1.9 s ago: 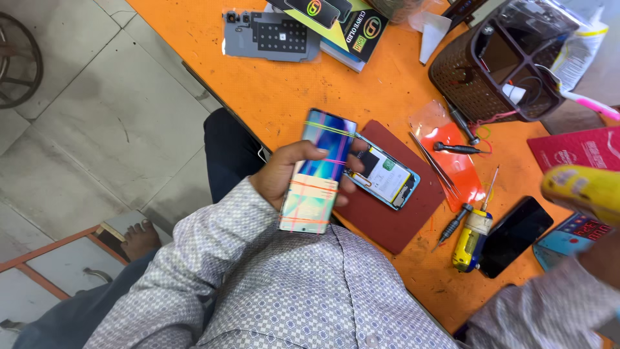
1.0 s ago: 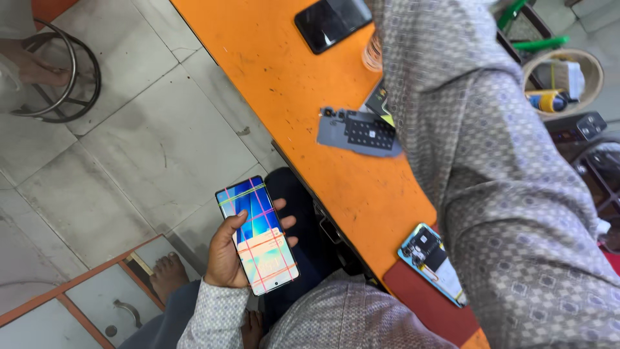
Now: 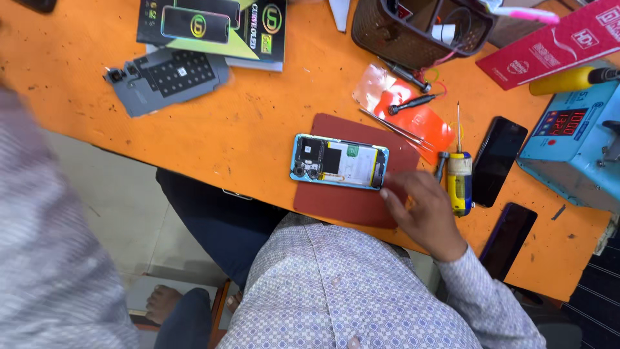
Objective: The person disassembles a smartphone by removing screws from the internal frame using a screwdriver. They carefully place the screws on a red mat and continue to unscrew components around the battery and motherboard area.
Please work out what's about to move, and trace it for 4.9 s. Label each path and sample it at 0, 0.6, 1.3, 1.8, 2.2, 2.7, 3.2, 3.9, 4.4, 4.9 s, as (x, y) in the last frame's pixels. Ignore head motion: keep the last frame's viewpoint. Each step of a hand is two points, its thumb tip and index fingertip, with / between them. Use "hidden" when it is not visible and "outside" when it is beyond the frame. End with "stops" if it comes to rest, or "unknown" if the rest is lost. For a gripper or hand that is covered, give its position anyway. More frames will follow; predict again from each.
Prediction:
opened light-blue smartphone: (339, 162) (327, 155) (340, 177) (347, 184) (349, 182) (354, 178) (351, 184) (352, 180) (343, 176) (342, 178)
yellow and blue electric rotary tool: (460, 182) (460, 182) (445, 172) hidden hidden hidden hidden hidden hidden hidden
grey precision screwdriver with ribbed grip: (440, 169) (440, 169) (440, 169) (440, 169) (440, 169) (445, 152) (413, 128) (449, 169) (405, 172) (398, 169)
metal tweezers: (395, 128) (395, 128) (395, 128) (395, 128) (395, 128) (395, 128) (379, 114) (433, 95) stops
orange plastic card: (418, 124) (418, 124) (418, 124) (418, 124) (418, 124) (418, 124) (405, 102) (433, 87) stops
left hand: (156, 27)/outside (289, 170)/(279, 154) (314, 201)/(317, 141) (324, 204)/(322, 143) (325, 204)/(320, 143) (330, 204)/(323, 144) (330, 205)/(322, 146) (329, 204)/(317, 142) (323, 199)/(311, 145) (304, 181)/(299, 163)
right hand: (380, 197)/(384, 175) (345, 195)/(365, 154) (440, 178)/(470, 152) unknown

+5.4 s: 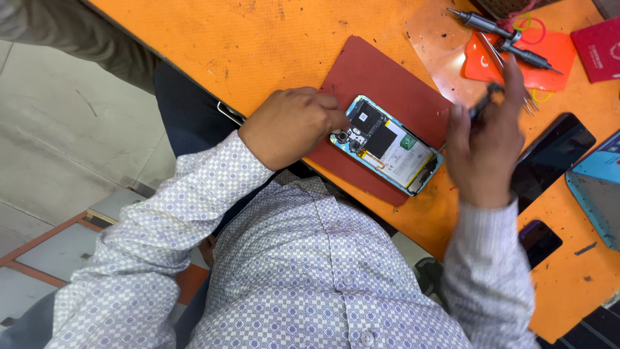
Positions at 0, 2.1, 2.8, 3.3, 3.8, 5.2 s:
opened light-blue smartphone: (387, 145) (383, 123) (391, 122) (389, 118) (387, 119) (397, 123)
yellow and blue electric rotary tool: hidden hidden (489, 192) (441, 176) (438, 170) (410, 244)
grey precision screwdriver with ribbed grip: (483, 103) (486, 77) stops
left hand: (328, 127)/(337, 127) (350, 161)/(344, 99) (364, 168)/(343, 117) (359, 173)/(344, 111) (357, 176)/(344, 111) (332, 206)/(327, 186)

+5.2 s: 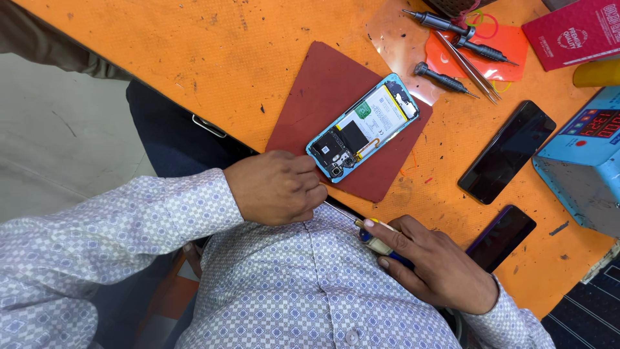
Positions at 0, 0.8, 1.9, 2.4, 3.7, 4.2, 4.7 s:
opened light-blue smartphone: (362, 128) (373, 123) (373, 122) (361, 131) (351, 138) stops
yellow and blue electric rotary tool: (387, 244) (422, 179) (427, 184) (423, 190) (397, 207) (378, 209) (382, 210)
left hand: (309, 215)/(302, 196) (364, 157)/(354, 94) (362, 167)/(363, 92) (340, 173)/(350, 100) (171, 83)/(232, 71) (243, 130)/(262, 114) (307, 189)/(302, 120)
right hand: (385, 267)/(367, 222) (413, 185)/(426, 144) (419, 191)/(431, 152) (416, 197)/(427, 157) (393, 219)/(396, 173) (378, 218)/(372, 172) (384, 216)/(380, 172)

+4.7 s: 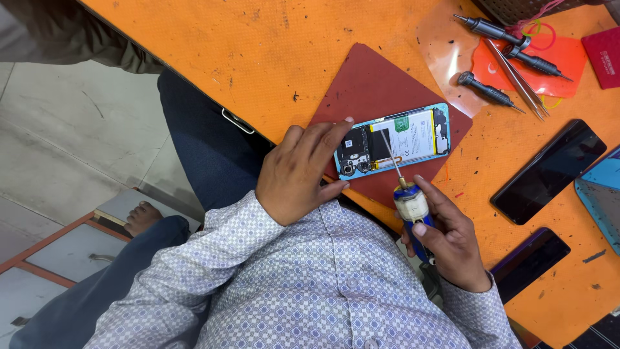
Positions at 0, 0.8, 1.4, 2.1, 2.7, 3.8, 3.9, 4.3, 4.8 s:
yellow and blue electric rotary tool: (416, 218) (394, 221) (394, 218) (393, 229) (394, 231) (403, 225) (404, 225) (403, 226) (411, 240)
left hand: (342, 188)/(348, 118) (337, 178)/(327, 118) (335, 178)/(326, 115) (334, 175)/(326, 116) (334, 174)/(326, 115) (333, 174)/(326, 117) (334, 175)/(327, 117) (332, 174)/(329, 116) (333, 193)/(350, 157)
right hand: (417, 225)/(418, 179) (388, 230)/(393, 188) (388, 226)/(391, 186) (384, 240)/(386, 198) (386, 242)/(385, 201) (400, 239)/(393, 196) (400, 240)/(393, 196) (401, 238)/(393, 196) (409, 250)/(398, 211)

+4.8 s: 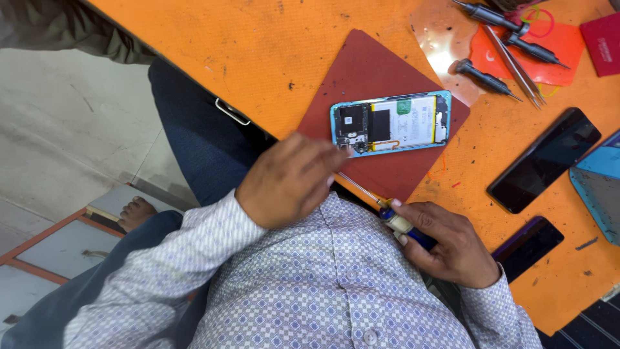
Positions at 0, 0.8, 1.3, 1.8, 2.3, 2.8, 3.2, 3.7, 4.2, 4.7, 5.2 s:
yellow and blue electric rotary tool: (407, 229) (534, 174) (475, 161) stops
grey precision screwdriver with ribbed grip: (485, 80) (485, 80) (485, 80) (485, 80) (485, 80) (478, 58) (408, 144) (393, 149) (380, 144) (399, 130) (393, 122)
left hand: (328, 183)/(345, 146) (278, 116)/(281, 91) (321, 162)/(322, 142) (322, 162)/(320, 141) (333, 164)/(327, 139) (322, 164)/(333, 153) (322, 163)/(322, 154) (337, 171)/(323, 112) (342, 159)/(336, 96) (346, 150)/(345, 84) (346, 150)/(345, 84)
right hand: (404, 240)/(394, 200) (505, 177)/(546, 148) (422, 140)/(415, 126) (379, 156)/(369, 142) (368, 193)/(372, 186) (485, 72)/(495, 66) (397, 140)/(434, 116) (372, 148)/(404, 130) (369, 153)/(389, 142) (380, 137)/(404, 122) (370, 133)/(387, 128)

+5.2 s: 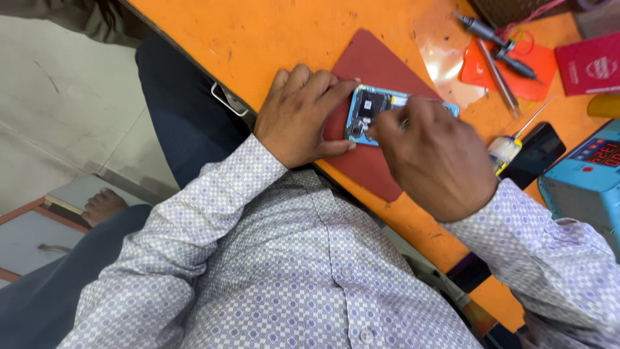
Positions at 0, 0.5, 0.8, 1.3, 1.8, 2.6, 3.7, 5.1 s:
grey precision screwdriver with ribbed grip: (404, 123) (402, 120) (409, 123) (398, 125) (418, 136) (411, 141) (414, 141) (434, 119)
left hand: (348, 149)/(356, 82) (351, 144)/(356, 111) (353, 146)/(358, 116) (352, 146)/(357, 116) (354, 117)/(351, 108) (346, 76)/(355, 65) (367, 152)/(371, 130) (358, 105)/(346, 89)
right hand: (381, 133)/(399, 128) (379, 133)/(381, 125) (381, 139)/(377, 120) (383, 139)/(386, 122) (405, 133)/(418, 128) (401, 159)/(412, 150) (407, 154)/(406, 143) (404, 137)/(416, 130)

